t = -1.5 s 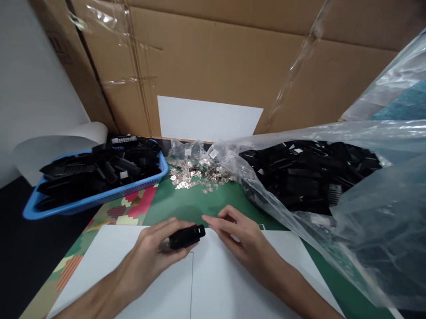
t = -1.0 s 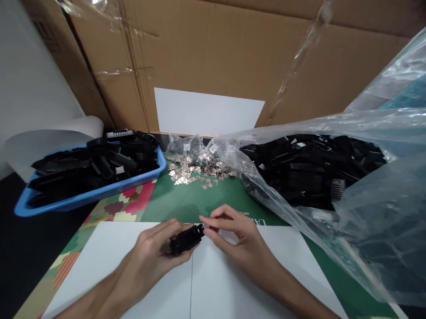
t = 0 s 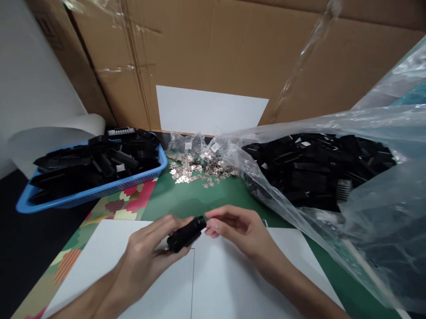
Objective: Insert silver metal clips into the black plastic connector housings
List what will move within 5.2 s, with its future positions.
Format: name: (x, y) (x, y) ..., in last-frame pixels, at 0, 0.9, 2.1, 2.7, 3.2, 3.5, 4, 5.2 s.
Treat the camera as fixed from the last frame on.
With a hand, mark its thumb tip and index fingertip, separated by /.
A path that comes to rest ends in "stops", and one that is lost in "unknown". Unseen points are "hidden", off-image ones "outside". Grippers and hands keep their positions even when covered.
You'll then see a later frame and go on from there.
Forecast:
black plastic connector housing: (187, 233) (192, 247) (197, 255) (196, 256) (196, 261) (187, 229) (183, 230) hidden
left hand: (185, 237)/(191, 231) (186, 248)/(200, 235) (188, 260)/(204, 239) (190, 260)/(204, 239) (182, 267)/(202, 242) (199, 232)/(195, 229) (196, 228)/(188, 240) (129, 168)/(127, 163)
right hand: (209, 224)/(203, 221) (206, 239)/(207, 240) (211, 240)/(207, 245) (211, 242)/(207, 246) (210, 243)/(214, 247) (210, 240)/(203, 216) (216, 243)/(197, 227) (248, 216)/(247, 199)

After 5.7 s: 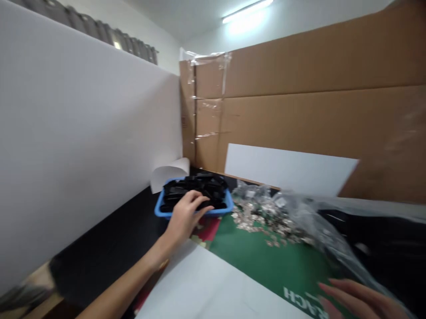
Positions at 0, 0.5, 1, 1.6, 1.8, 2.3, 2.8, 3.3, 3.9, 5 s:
black plastic connector housing: hidden (228, 226) (237, 246) (229, 242) (227, 243) (232, 243) (241, 281) (239, 290) (245, 294) (246, 273)
small white rectangular piece: hidden hidden hidden hidden hidden (248, 301) (269, 284) (253, 293) (246, 294) (245, 282)
left hand: (212, 206)/(211, 202) (228, 224)/(219, 223) (235, 238)/(246, 239) (235, 243)/(235, 245) (234, 249)/(229, 239) (238, 244)/(236, 257) (245, 261)/(254, 300) (249, 269)/(243, 302) (250, 275)/(245, 305) (251, 267)/(258, 280)

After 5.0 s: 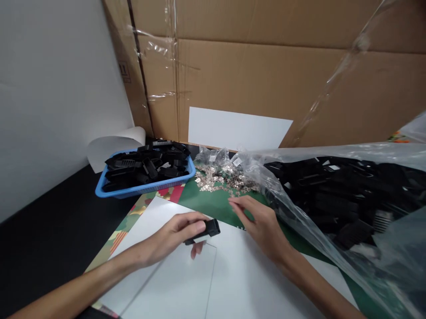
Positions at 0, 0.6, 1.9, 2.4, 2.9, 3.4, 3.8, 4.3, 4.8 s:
black plastic connector housing: (203, 230) (205, 234) (206, 247) (206, 249) (207, 254) (206, 257) (207, 257) (208, 262) (208, 268)
silver metal clip: (230, 199) (224, 234) (222, 238) (220, 238) hidden hidden hidden hidden hidden
left hand: (207, 224)/(214, 232) (214, 246)/(204, 234) (210, 253)/(202, 246) (206, 256)/(201, 250) (206, 257)/(203, 256) (203, 258)/(204, 262) (202, 258)/(214, 251) (200, 261)/(218, 252) (198, 263)/(215, 266)
right hand: (234, 207)/(228, 206) (228, 232)/(228, 236) (225, 239)/(220, 245) (222, 239)/(219, 249) (223, 245)/(222, 248) (223, 245)/(223, 253) (224, 244)/(224, 253) (225, 250)/(224, 259) (225, 260)/(227, 260)

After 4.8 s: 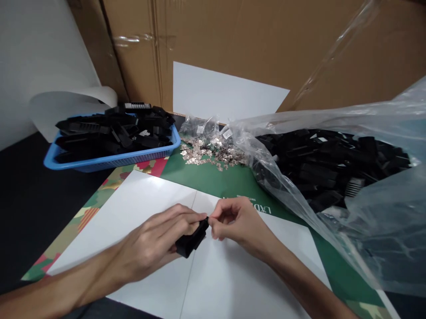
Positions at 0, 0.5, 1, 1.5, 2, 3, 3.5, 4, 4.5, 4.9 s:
black plastic connector housing: (193, 237) (187, 202) (179, 201) (184, 192) (179, 199) (189, 210) (190, 213) (194, 219) (189, 213) (193, 215)
silver metal clip: hidden hidden hidden hidden (207, 184) (204, 206) (203, 217) (209, 223) (207, 210) (209, 215)
left hand: (182, 233)/(200, 235) (201, 203)/(183, 212) (196, 200)/(179, 209) (192, 195)/(186, 193) (183, 187)/(189, 186) (199, 200)/(189, 221) (202, 212)/(193, 229) (205, 223)/(204, 233) (202, 208)/(195, 224) (207, 208)/(199, 227)
right hand: (210, 228)/(213, 228) (206, 217)/(205, 198) (208, 216)/(196, 199) (222, 159)/(220, 164) (213, 193)/(207, 193) (204, 206)/(205, 204) (208, 219)/(201, 200) (214, 225)/(204, 199) (212, 211)/(204, 212) (216, 212)/(204, 194)

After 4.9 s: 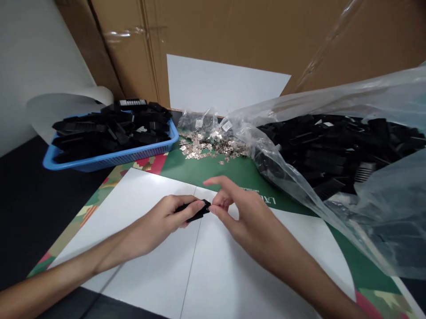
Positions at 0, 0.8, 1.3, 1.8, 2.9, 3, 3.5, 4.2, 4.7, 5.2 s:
black plastic connector housing: (194, 210) (193, 209) (189, 211) (190, 206) (210, 189) (269, 157) (283, 154) (283, 154) (283, 154) hidden
black plastic connector housing: hidden hidden hidden hidden hidden hidden hidden (169, 108) (201, 182) (198, 197)
small white rectangular piece: hidden hidden hidden hidden hidden hidden hidden hidden (198, 218) (211, 194)
left hand: (207, 201)/(200, 221) (197, 195)/(195, 197) (195, 222)/(211, 213) (193, 215)/(208, 213) (183, 173)/(188, 173) (162, 147)/(164, 149) (130, 117)/(129, 117) (166, 110)/(165, 122) (203, 172)/(211, 173) (209, 206)/(215, 195)
right hand: (217, 205)/(204, 188) (209, 214)/(198, 199) (207, 217)/(196, 205) (206, 213)/(195, 201) (234, 193)/(239, 189) (289, 165)/(294, 162) (199, 234)/(203, 224) (212, 230)/(203, 210) (207, 214)/(204, 216) (218, 199)/(212, 191)

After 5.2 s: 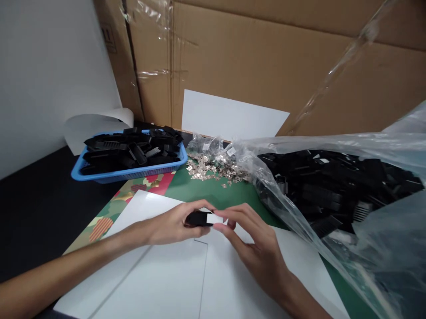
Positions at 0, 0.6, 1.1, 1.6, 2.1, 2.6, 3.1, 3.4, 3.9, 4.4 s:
black plastic connector housing: (201, 219) (204, 220) (204, 220) (208, 217) (204, 210) (205, 209) (204, 218) stops
small white rectangular piece: (214, 218) (205, 223) (206, 221) (210, 220) (202, 211) hidden hidden hidden hidden hidden
left hand: (211, 230)/(217, 218) (212, 231)/(221, 220) (213, 230)/(220, 220) (213, 215)/(221, 212) (207, 201)/(217, 204) (209, 215)/(211, 207) (199, 219)/(210, 211) (200, 220)/(210, 210) (199, 225)/(213, 211) (199, 222)/(214, 210)
right hand: (220, 224)/(215, 215) (211, 228)/(207, 218) (211, 225)/(208, 218) (226, 196)/(222, 192) (226, 193)/(222, 192) (228, 207)/(224, 209) (225, 210)/(222, 209) (225, 212)/(223, 202) (220, 211)/(222, 210) (223, 210)/(224, 208)

